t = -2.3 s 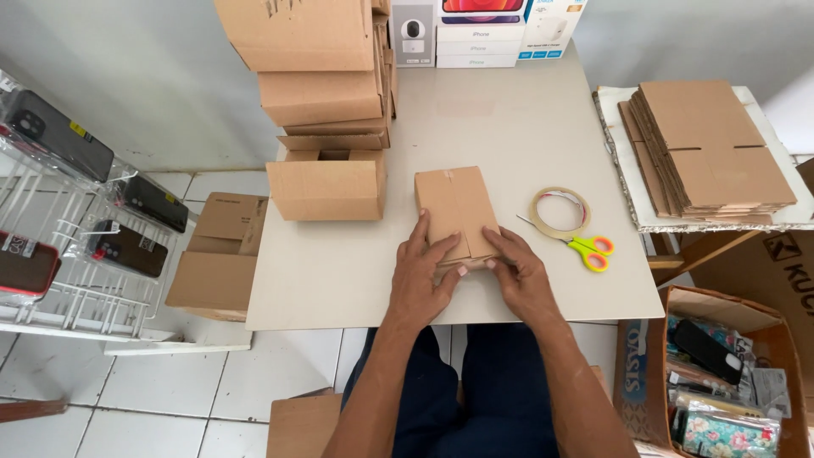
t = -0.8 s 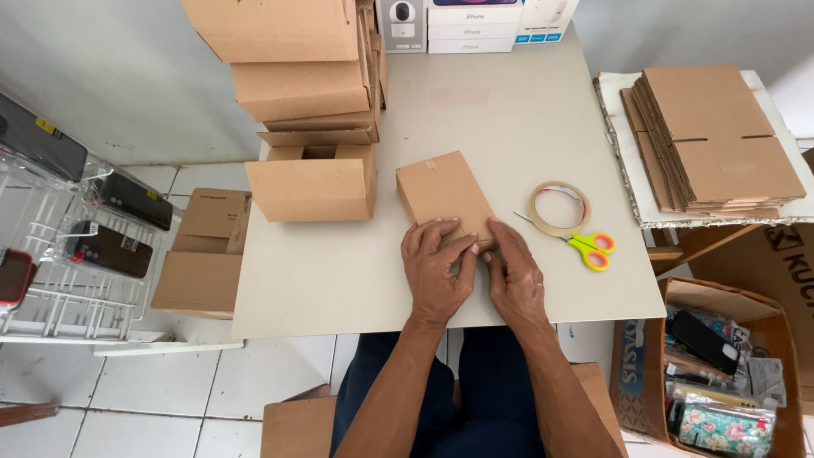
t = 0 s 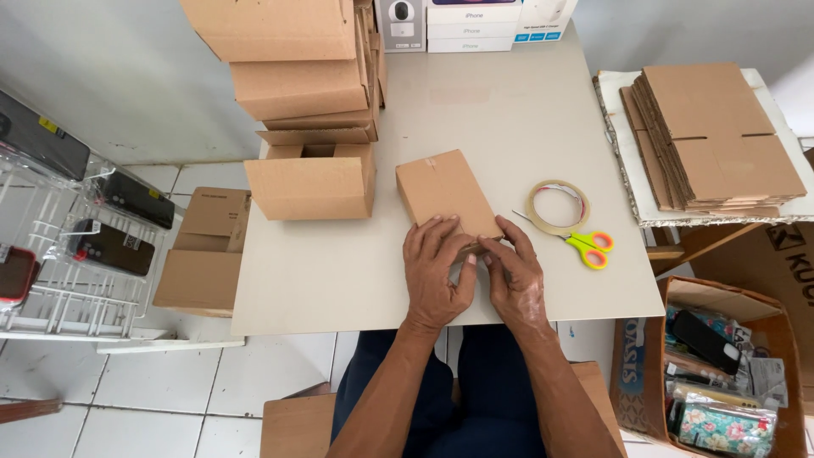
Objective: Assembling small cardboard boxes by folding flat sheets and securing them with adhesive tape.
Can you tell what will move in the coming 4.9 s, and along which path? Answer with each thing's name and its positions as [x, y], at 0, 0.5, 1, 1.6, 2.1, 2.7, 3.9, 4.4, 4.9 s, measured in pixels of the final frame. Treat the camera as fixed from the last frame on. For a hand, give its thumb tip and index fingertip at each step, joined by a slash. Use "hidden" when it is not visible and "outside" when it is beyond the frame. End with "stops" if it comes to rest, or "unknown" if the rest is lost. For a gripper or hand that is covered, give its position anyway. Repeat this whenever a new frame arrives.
small taped cardboard box: [444, 198] [446, 199] [448, 199] [445, 199] [443, 201] [457, 203] [410, 258] [448, 256] [474, 244]
left hand: [473, 255]/[475, 238] [468, 254]/[472, 249] [468, 254]/[476, 246] [470, 252]/[466, 229] [452, 251]/[448, 223] [437, 233]/[418, 210] [381, 286]/[449, 227] [447, 293]/[446, 252] [490, 280]/[454, 241]
right hand: [487, 255]/[479, 240] [490, 254]/[478, 241] [501, 247]/[492, 234] [540, 236]/[547, 218] [542, 235]/[552, 213] [483, 212]/[492, 203] [481, 344]/[512, 325] [470, 349]/[515, 300] [519, 301]/[544, 254]

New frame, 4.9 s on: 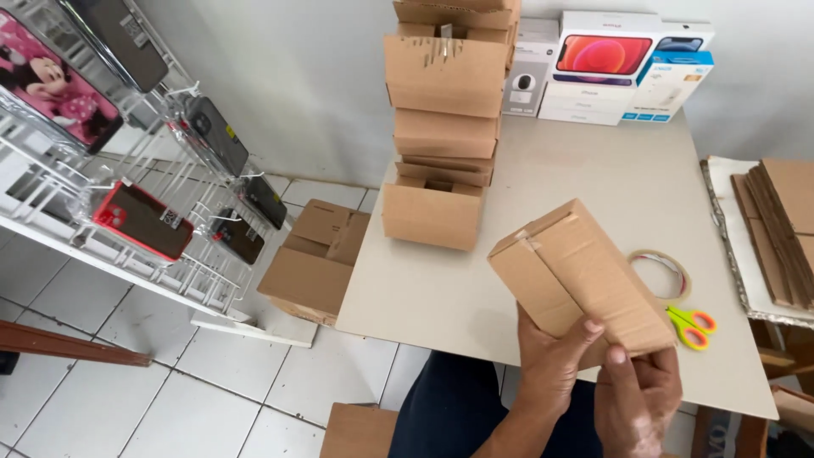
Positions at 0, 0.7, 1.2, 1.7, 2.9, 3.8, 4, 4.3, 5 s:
small taped cardboard box: [579, 286] [433, 181] [422, 194] [425, 189] [419, 203] [416, 270] [418, 275] [413, 273] [418, 281]
left hand: [603, 316]/[562, 279] [414, 186]/[376, 167] [409, 190]/[385, 195] [410, 180]/[389, 188] [350, 185]/[370, 189] [366, 250]/[375, 251] [367, 260]/[374, 253] [340, 276]/[362, 253] [388, 284]/[369, 253]
right hand: [617, 349]/[644, 312] [470, 176]/[492, 172] [457, 195]/[479, 196] [440, 222]/[458, 191] [431, 255]/[460, 175] [423, 317]/[449, 255] [425, 313]/[471, 252] [422, 319]/[479, 252] [454, 314]/[478, 251]

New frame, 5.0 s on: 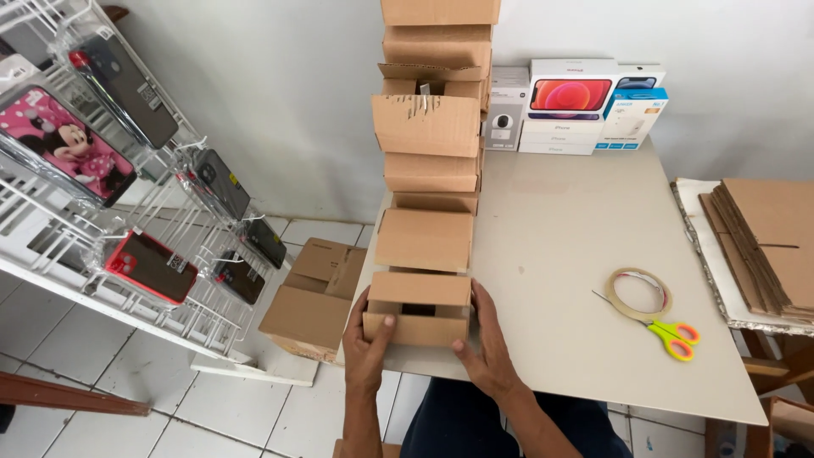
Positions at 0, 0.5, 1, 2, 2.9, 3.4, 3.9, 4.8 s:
small taped cardboard box: [418, 310] [426, 341] [423, 344] [426, 335] [426, 335] [426, 335] [439, 326] [431, 254]
small open-flap cardboard box: [425, 240] [424, 247] [410, 247] [494, 270] [474, 264] [455, 257] [430, 250] hidden
left hand: [391, 317]/[371, 288] [399, 340]/[383, 308] [355, 327]/[382, 299] [386, 321]/[358, 281] [465, 263]/[458, 245] [398, 376]/[394, 274] [420, 371]/[445, 291] [430, 300]/[435, 230]
right hand: [454, 341]/[473, 280] [441, 254]/[468, 222] [430, 260]/[459, 221] [525, 261]/[525, 267] [477, 305]/[480, 283] [478, 295]/[474, 273] [456, 284]/[452, 263] [476, 234]/[463, 214]

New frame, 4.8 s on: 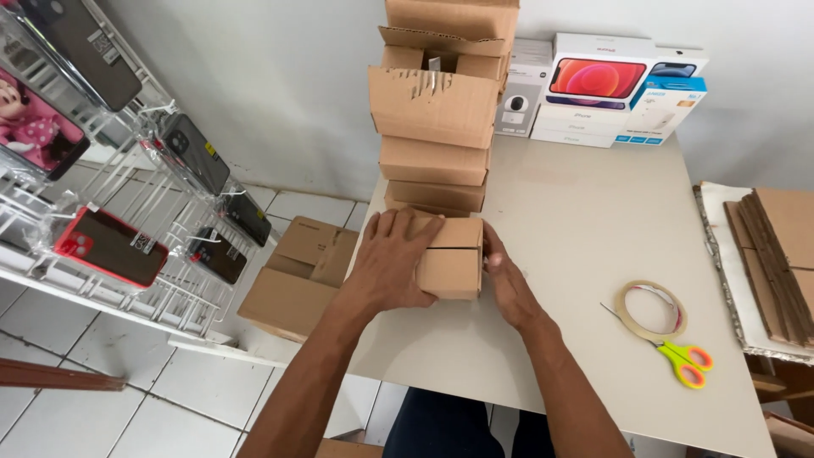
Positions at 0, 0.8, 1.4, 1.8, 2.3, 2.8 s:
small taped cardboard box: [435, 257] [428, 245] [442, 227] [438, 227] [433, 218] [433, 218]
left hand: [428, 303]/[439, 224] [368, 219]/[387, 198] [420, 209]/[398, 203] [418, 197]/[391, 201] [356, 188]/[366, 191] [343, 267]/[357, 250]
right hand: [492, 242]/[472, 211] [433, 285]/[464, 234] [450, 258]/[473, 217] [450, 264]/[501, 209] [453, 284]/[515, 225] [487, 352]/[533, 298]

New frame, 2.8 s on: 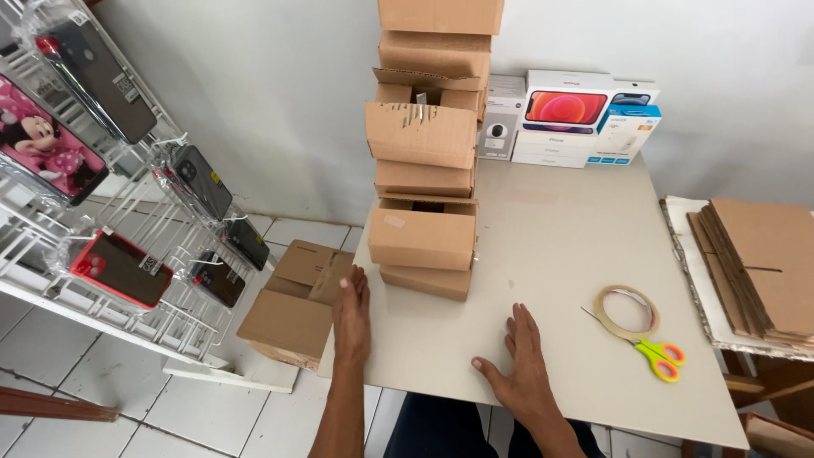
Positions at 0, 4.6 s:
left hand: [342, 280]/[354, 267] outside
right hand: [478, 359]/[518, 306] outside

